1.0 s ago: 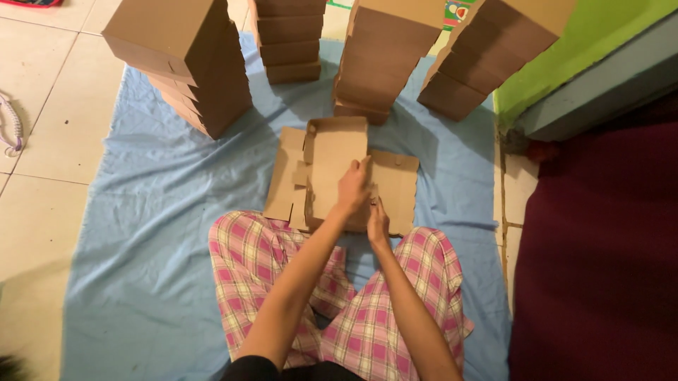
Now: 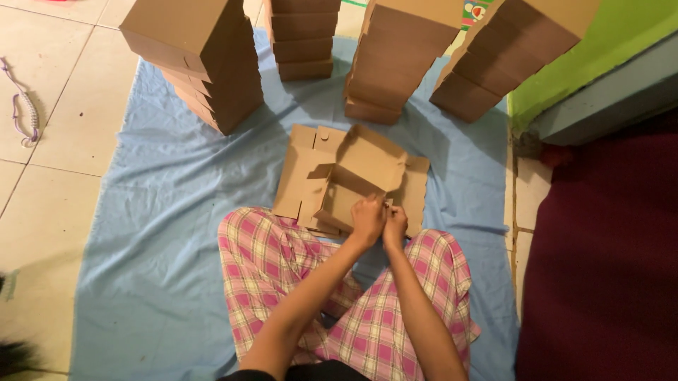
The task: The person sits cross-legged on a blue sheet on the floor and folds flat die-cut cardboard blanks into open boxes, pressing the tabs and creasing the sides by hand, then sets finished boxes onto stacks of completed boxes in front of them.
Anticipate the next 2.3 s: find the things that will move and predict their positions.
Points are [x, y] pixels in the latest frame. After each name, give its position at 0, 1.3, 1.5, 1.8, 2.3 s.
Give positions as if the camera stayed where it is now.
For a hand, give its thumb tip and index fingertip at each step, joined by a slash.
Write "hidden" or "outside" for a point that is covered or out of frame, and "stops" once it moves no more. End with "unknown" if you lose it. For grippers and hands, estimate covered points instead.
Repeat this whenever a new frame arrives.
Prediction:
partly folded brown cardboard box: [361, 182] [346, 185] stops
left hand: [383, 208]/[382, 202] [372, 215]/[370, 209] [372, 215]/[369, 206] stops

